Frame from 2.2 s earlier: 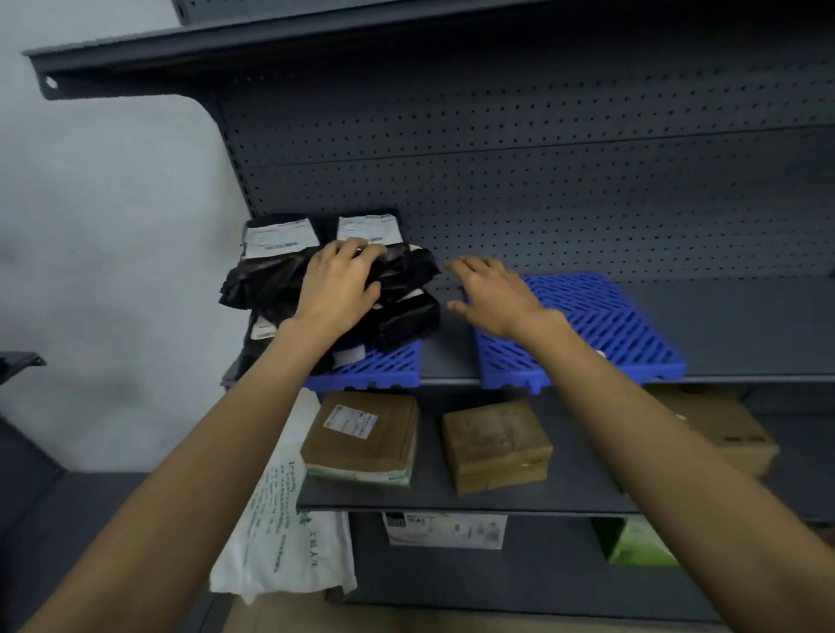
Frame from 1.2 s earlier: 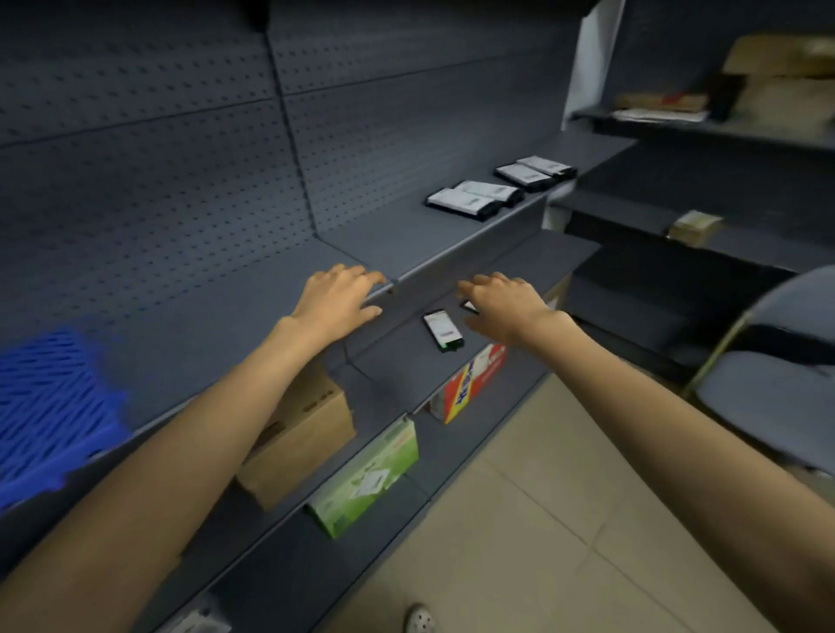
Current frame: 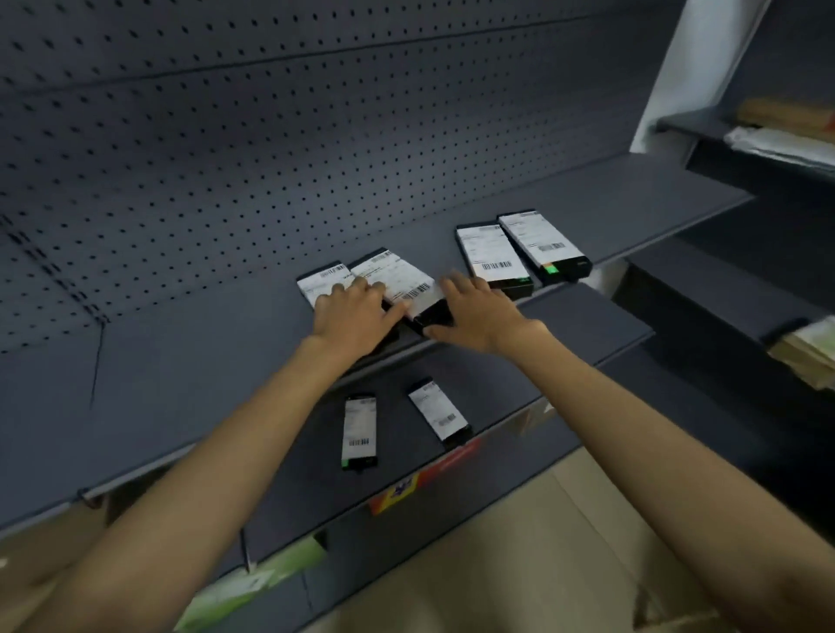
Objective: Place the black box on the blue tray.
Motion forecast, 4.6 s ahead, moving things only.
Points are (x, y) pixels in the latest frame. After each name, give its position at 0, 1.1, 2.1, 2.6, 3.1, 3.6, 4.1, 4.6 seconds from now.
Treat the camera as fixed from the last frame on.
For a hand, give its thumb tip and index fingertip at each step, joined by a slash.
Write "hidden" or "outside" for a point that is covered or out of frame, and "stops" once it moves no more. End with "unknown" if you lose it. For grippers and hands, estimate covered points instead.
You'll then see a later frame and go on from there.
black box with white label: (331, 291) (99, 400) outside outside outside outside stops
black box with white label: (399, 285) (212, 330) outside outside outside outside stops
left hand: (406, 302)/(377, 289) (155, 444)/(39, 437) unknown
right hand: (426, 328)/(442, 276) (253, 384)/(247, 306) outside outside outside outside outside outside

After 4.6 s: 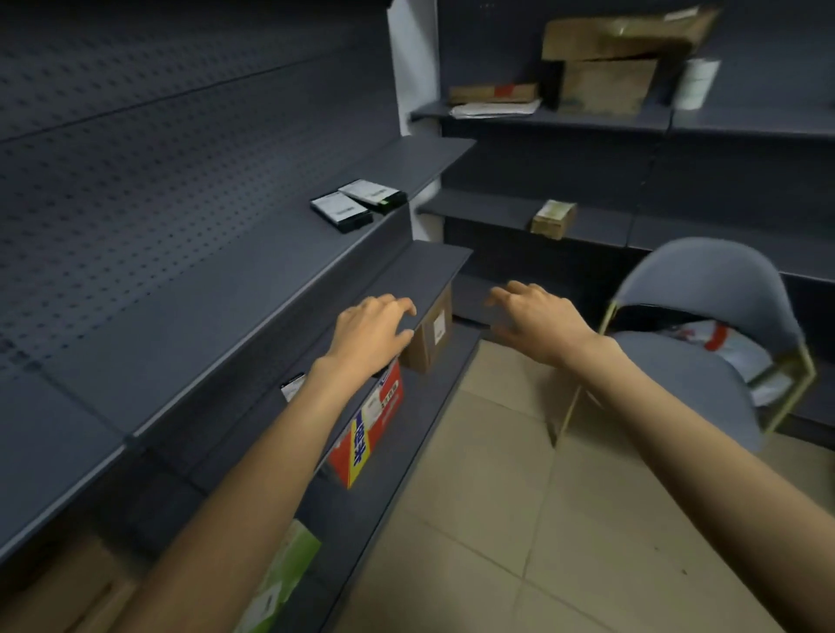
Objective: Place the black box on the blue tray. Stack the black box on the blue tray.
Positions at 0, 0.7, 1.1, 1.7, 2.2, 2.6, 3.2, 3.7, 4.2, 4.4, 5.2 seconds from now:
black box with white label: (341, 210) (341, 210) (339, 194) (346, 204) (316, 236) (216, 393) outside hidden hidden hidden hidden
black box with white label: (373, 194) (373, 194) (368, 187) (369, 195) (326, 232) (223, 352) outside hidden outside outside outside
left hand: (411, 328)/(411, 307) (400, 208)/(398, 198) (369, 207)/(338, 202) (367, 219)/(334, 217) (345, 258)/(304, 256) (275, 403)/(204, 434) outside unknown
right hand: (492, 324)/(489, 300) (436, 213)/(435, 199) (377, 205)/(388, 187) (393, 207)/(382, 183) (367, 241)/(339, 212) (295, 345)/(236, 310) outside unknown

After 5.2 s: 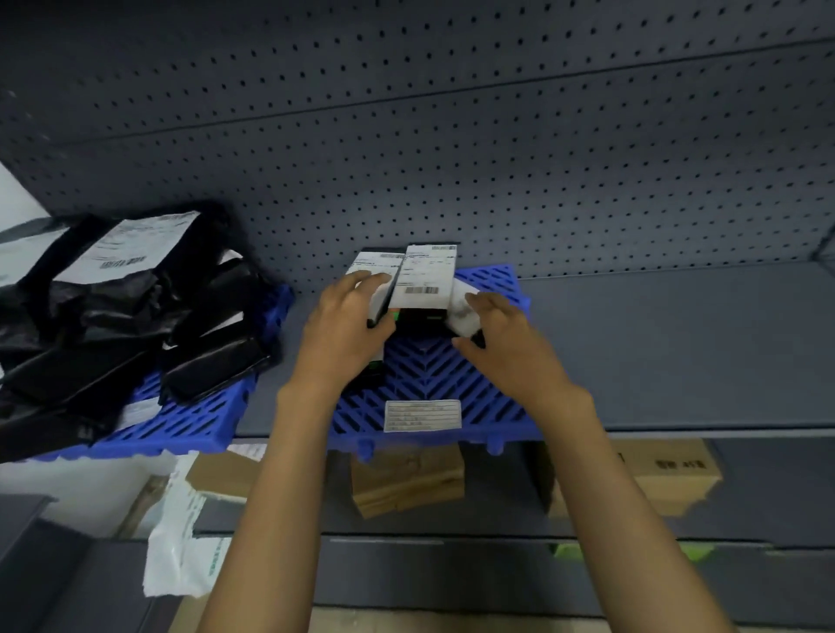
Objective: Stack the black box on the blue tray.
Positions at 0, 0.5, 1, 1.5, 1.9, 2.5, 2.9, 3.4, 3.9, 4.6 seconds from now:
black box with white label: (373, 282) (398, 304) stops
left hand: (390, 313)/(384, 273) outside outside outside outside outside outside outside outside outside
right hand: (455, 335)/(470, 291) outside outside outside outside outside outside outside outside outside

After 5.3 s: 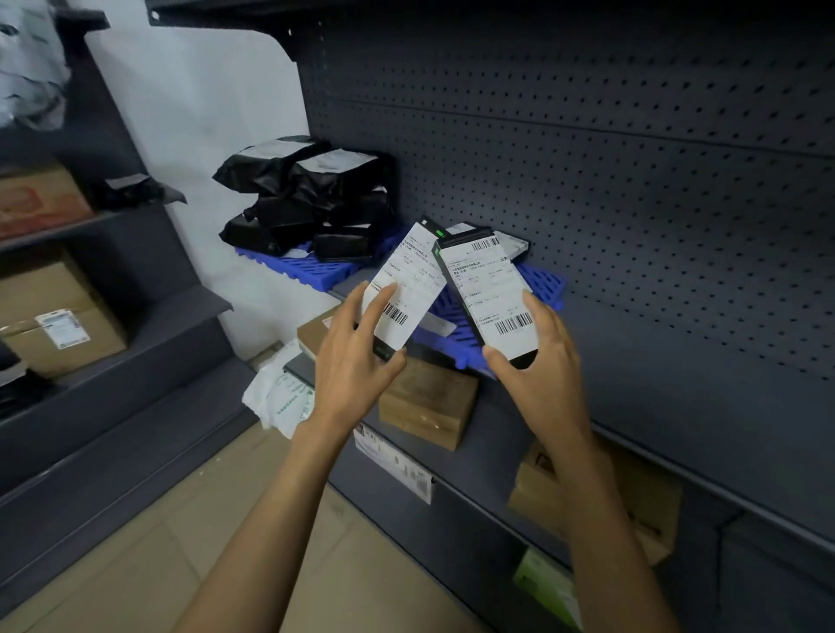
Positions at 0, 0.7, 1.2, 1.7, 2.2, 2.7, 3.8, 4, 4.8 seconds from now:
black box with white label: (407, 286) (451, 214) (444, 230) (442, 229) (441, 229) (443, 230) (430, 240) (442, 234) (440, 221)
black box with white label: (491, 296) (500, 213) (474, 227) (475, 224) (463, 227) (474, 231) stops
left hand: (400, 353)/(388, 284) (450, 243)/(440, 216) (436, 239)/(438, 231) (423, 239)/(438, 228) (423, 238)/(438, 230) (414, 234)/(430, 228) (394, 286)/(407, 244) (405, 277)/(419, 238) (436, 242)/(453, 225)
right hand: (490, 346)/(531, 290) (496, 242)/(514, 224) (462, 248)/(484, 240) (451, 261)/(469, 228) (449, 262)/(458, 230) (429, 265)/(444, 224) (408, 288)/(419, 237) (420, 280)/(431, 236) (453, 275)/(473, 225)

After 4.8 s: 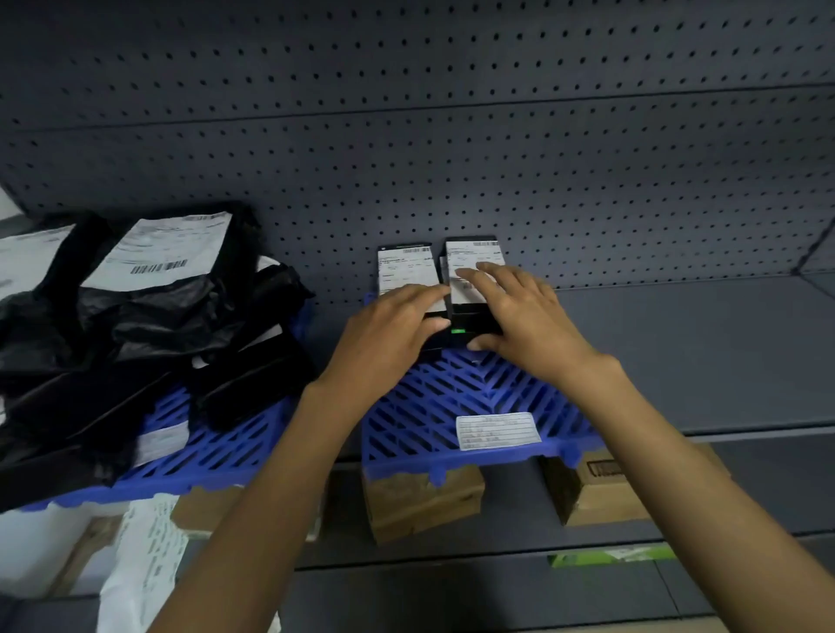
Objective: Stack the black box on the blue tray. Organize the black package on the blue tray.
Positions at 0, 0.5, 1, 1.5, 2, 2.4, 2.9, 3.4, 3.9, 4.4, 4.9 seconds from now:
black box with white label: (475, 273) (476, 271) (509, 278) (510, 285) (503, 285) (483, 284) (455, 278) (462, 274) stops
black plastic package with white label: (31, 281) (31, 281) (31, 281) (31, 281) (31, 281) (31, 281) (31, 281) (31, 281) (31, 281) (31, 281) outside
left hand: (444, 314)/(447, 278) (464, 333)/(465, 274) (527, 342)/(511, 283) (551, 354)/(527, 289) (510, 363)/(517, 295) (422, 312)/(407, 292) (420, 306)/(410, 289) (428, 302)/(415, 284) (351, 314)/(335, 270) outside outside
right hand: (470, 343)/(463, 266) (479, 344)/(471, 274) (546, 341)/(514, 279) (569, 350)/(526, 285) (557, 351)/(519, 290) (543, 338)/(501, 286) (501, 341)/(463, 285) (489, 335)/(467, 281) (429, 285)/(407, 256) (150, 323)/(110, 249) (12, 335)/(18, 268)

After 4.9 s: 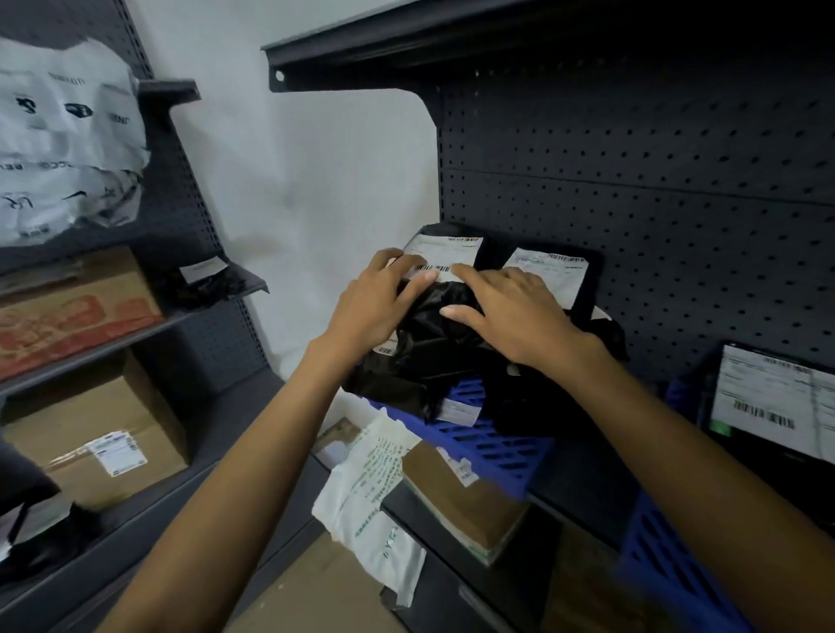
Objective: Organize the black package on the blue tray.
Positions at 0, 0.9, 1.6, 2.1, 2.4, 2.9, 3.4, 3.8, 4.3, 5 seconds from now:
black plastic package with white label: (434, 270) (452, 276) (458, 279) (451, 277) (443, 276) (430, 274) (402, 279) (404, 277) (425, 261) (437, 257)
left hand: (431, 272)/(424, 264) (472, 279)/(450, 280) (489, 315)/(453, 280) (473, 325)/(451, 264) (445, 353)/(433, 272) (394, 325)/(397, 269) (392, 378)/(353, 293) (402, 377)/(354, 295) (413, 350)/(376, 269) (419, 344)/(402, 262)
right hand: (445, 305)/(458, 262) (514, 321)/(514, 260) (565, 333)/(524, 281) (535, 350)/(514, 261) (474, 358)/(449, 271) (443, 326)/(434, 258) (423, 348)/(393, 279) (440, 339)/(391, 271) (453, 320)/(411, 252) (458, 300)/(422, 243)

